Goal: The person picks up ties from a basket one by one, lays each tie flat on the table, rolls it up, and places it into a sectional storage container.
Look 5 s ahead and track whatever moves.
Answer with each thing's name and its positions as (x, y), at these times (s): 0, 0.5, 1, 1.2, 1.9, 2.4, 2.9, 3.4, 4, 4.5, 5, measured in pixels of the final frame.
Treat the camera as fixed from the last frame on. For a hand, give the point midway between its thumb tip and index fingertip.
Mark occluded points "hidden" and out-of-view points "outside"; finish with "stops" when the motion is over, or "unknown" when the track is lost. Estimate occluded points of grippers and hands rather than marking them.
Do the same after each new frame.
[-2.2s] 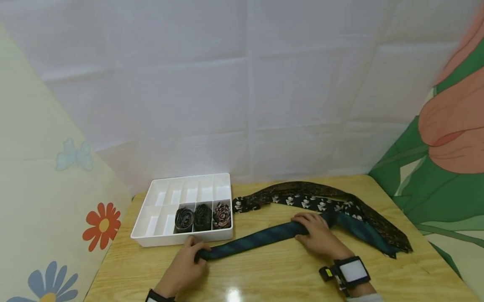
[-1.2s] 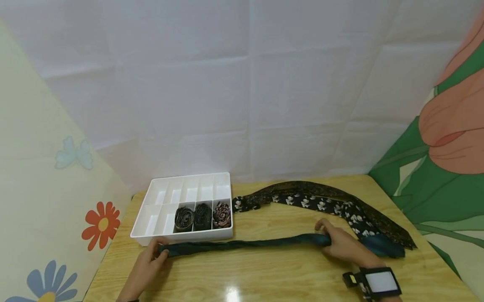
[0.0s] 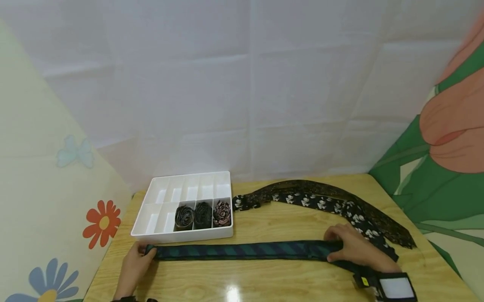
green and navy striped tie: (268, 250) (268, 251) (268, 251) (268, 251) (273, 251) (256, 252) (302, 251) (293, 252) stops
left hand: (160, 249) (159, 249) (157, 249) (156, 249) (170, 247) (175, 249) (185, 246) (201, 249) (207, 258) stops
right hand: (335, 249) (342, 252) (351, 248) (355, 252) (301, 257) (269, 256) (258, 261) (248, 264) (233, 262) (215, 259) (215, 258)

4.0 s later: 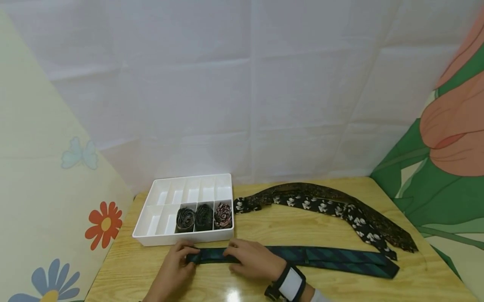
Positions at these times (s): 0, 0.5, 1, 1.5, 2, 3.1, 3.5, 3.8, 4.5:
left hand: (207, 260) (207, 262) (210, 260) (215, 259) (218, 261) (226, 264) (229, 263) (231, 262) (234, 264)
right hand: (234, 264) (216, 261) (215, 260) (216, 259) (220, 263) (227, 264) (230, 264) (231, 264) (235, 267)

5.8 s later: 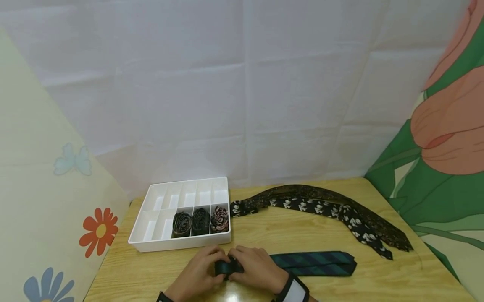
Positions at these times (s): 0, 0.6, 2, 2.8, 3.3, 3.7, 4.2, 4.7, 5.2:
green and navy striped tie: (287, 263) (289, 264) (284, 258) (282, 257) (283, 257) (241, 265) (237, 265) (240, 265) (241, 267)
right hand: (237, 271) (245, 269) (244, 270) (246, 270) (248, 269) (248, 271) (247, 268) (249, 271) (253, 271)

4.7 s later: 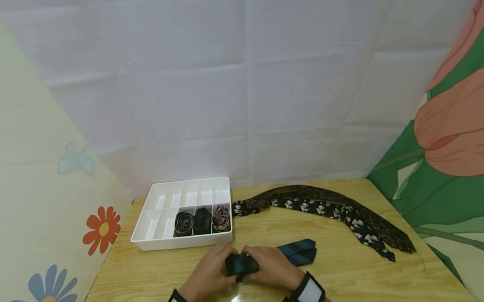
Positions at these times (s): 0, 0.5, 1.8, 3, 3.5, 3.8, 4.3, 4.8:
green and navy striped tie: (241, 265) (242, 266) (243, 266) (244, 265) (246, 265) (247, 264) (248, 266) (251, 266)
left hand: (247, 267) (248, 269) (250, 269) (252, 267) (254, 265) (254, 264) (258, 269) (262, 270)
right hand: (250, 270) (254, 271) (255, 274) (254, 269) (256, 269) (256, 268) (256, 269) (260, 268)

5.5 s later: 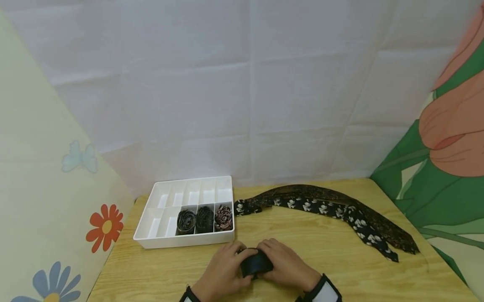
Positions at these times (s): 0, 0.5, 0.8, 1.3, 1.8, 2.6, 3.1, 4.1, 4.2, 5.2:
green and navy striped tie: (256, 264) (255, 264) (256, 265) (258, 265) (259, 265) (255, 260) (250, 251) (205, 193) (202, 190) (190, 187)
left hand: (265, 265) (266, 264) (267, 269) (268, 265) (257, 255) (264, 252) (260, 245) (214, 193) (211, 189) (197, 188)
right hand: (264, 266) (263, 267) (265, 267) (267, 268) (271, 268) (263, 260) (264, 246) (243, 215) stops

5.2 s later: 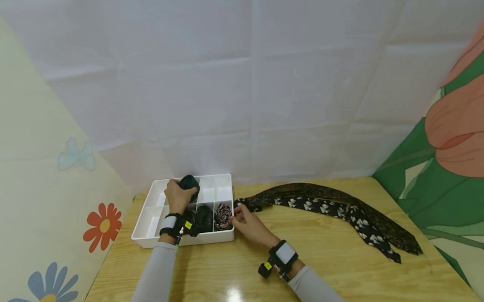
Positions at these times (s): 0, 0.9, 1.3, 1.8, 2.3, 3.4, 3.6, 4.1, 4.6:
dark brown patterned tie: (334, 192) (334, 192) (334, 192) (334, 192) (334, 194) (285, 223) (279, 228) (256, 231) (239, 234)
left hand: (197, 186) (199, 188) (203, 188) (203, 188) (234, 211) (218, 232) (197, 228) (167, 229) (142, 224)
right hand: (241, 216) (242, 216) (242, 216) (263, 201) (265, 208) (293, 223) (304, 226) (322, 227) (328, 222)

